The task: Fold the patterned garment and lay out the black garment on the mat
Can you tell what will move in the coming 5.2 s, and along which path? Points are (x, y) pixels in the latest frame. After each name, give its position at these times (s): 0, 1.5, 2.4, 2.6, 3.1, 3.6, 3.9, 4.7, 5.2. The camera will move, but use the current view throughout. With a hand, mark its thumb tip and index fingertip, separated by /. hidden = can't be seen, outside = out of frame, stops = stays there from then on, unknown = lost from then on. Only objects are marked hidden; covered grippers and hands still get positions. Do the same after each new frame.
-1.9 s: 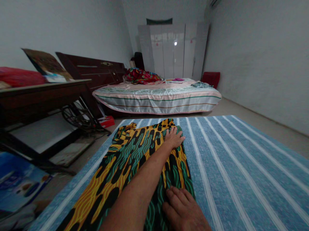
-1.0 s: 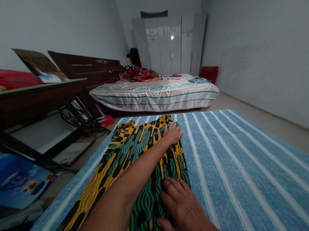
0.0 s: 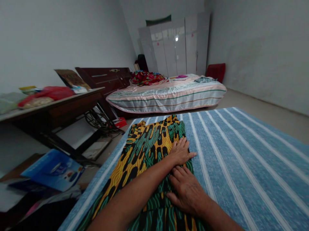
green, yellow and black patterned garment: (152, 153) (147, 190) (147, 192) (140, 204) (144, 199) (145, 195) (145, 194) (139, 199) (138, 201)
left hand: (197, 153)/(189, 142) outside unknown
right hand: (167, 196)/(167, 180) (172, 203)/(172, 185) outside/(169, 220) unknown

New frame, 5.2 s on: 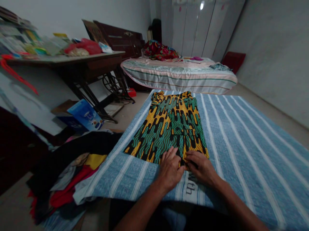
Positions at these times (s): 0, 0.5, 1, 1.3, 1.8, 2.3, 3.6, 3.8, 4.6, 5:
left hand: (182, 167)/(182, 164) (184, 163)/(184, 164) (180, 162)/(183, 165) (179, 163)/(182, 166) (178, 161)/(182, 166) stops
right hand: (189, 163)/(184, 160) (188, 161)/(185, 162) (187, 163)/(185, 162) (186, 166)/(185, 162) (186, 165)/(184, 162) (187, 164)/(183, 162) (186, 165)/(182, 163) (190, 156)/(187, 154) (195, 146)/(196, 140) (193, 146)/(198, 139)

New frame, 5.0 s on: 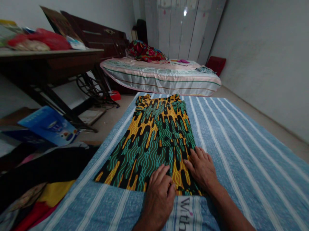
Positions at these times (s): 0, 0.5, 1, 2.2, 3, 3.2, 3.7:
left hand: (169, 183)/(173, 186) (169, 183)/(173, 186) (169, 183)/(173, 186) (172, 181)/(173, 181) (176, 180)/(174, 179) (175, 180)/(174, 180) (168, 186)/(172, 188)
right hand: (186, 160)/(190, 150) (186, 160)/(191, 150) (186, 160)/(190, 149) (173, 188)/(175, 165) (174, 191)/(174, 168) (173, 192)/(174, 168) (171, 196)/(171, 172)

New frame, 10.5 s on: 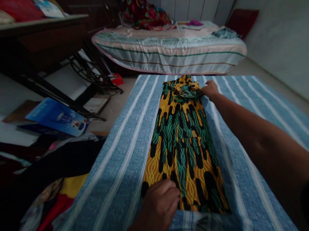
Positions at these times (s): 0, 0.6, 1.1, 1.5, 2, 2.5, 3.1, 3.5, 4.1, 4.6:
green, yellow and black patterned garment: (183, 132) (184, 138) (184, 141) (185, 144) stops
left hand: (175, 197)/(179, 204) (162, 202)/(164, 198) (151, 206)/(150, 198) (146, 202)/(148, 191) (145, 196)/(148, 189) (145, 200)/(146, 189) (147, 198)/(148, 186) (145, 197)/(149, 196) (146, 197)/(151, 192) (143, 196)/(145, 198)
right hand: (198, 86)/(198, 86) (194, 181)/(186, 180) (186, 197)/(181, 195) (187, 196)/(183, 198) (189, 198)/(183, 200) (188, 199)/(182, 197) (189, 198)/(184, 197) (190, 198)/(185, 196) (190, 197)/(186, 196) (187, 199)/(184, 200)

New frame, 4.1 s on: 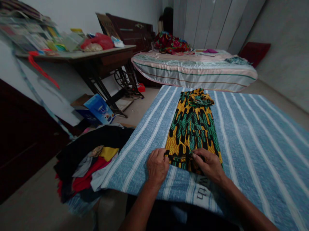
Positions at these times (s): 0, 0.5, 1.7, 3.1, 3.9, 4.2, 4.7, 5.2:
left hand: (164, 157)/(167, 154) (162, 157)/(164, 157) (161, 156)/(164, 152) (162, 153)/(162, 154) (165, 148)/(166, 148) (164, 150)/(165, 150) (161, 155)/(163, 155) (162, 155)/(163, 157)
right hand: (195, 156)/(192, 157) (193, 159)/(190, 161) (198, 156)/(194, 155) (186, 164)/(184, 158) (174, 161)/(171, 159) (173, 164)/(169, 163) (170, 168)/(167, 167) (173, 167)/(168, 165)

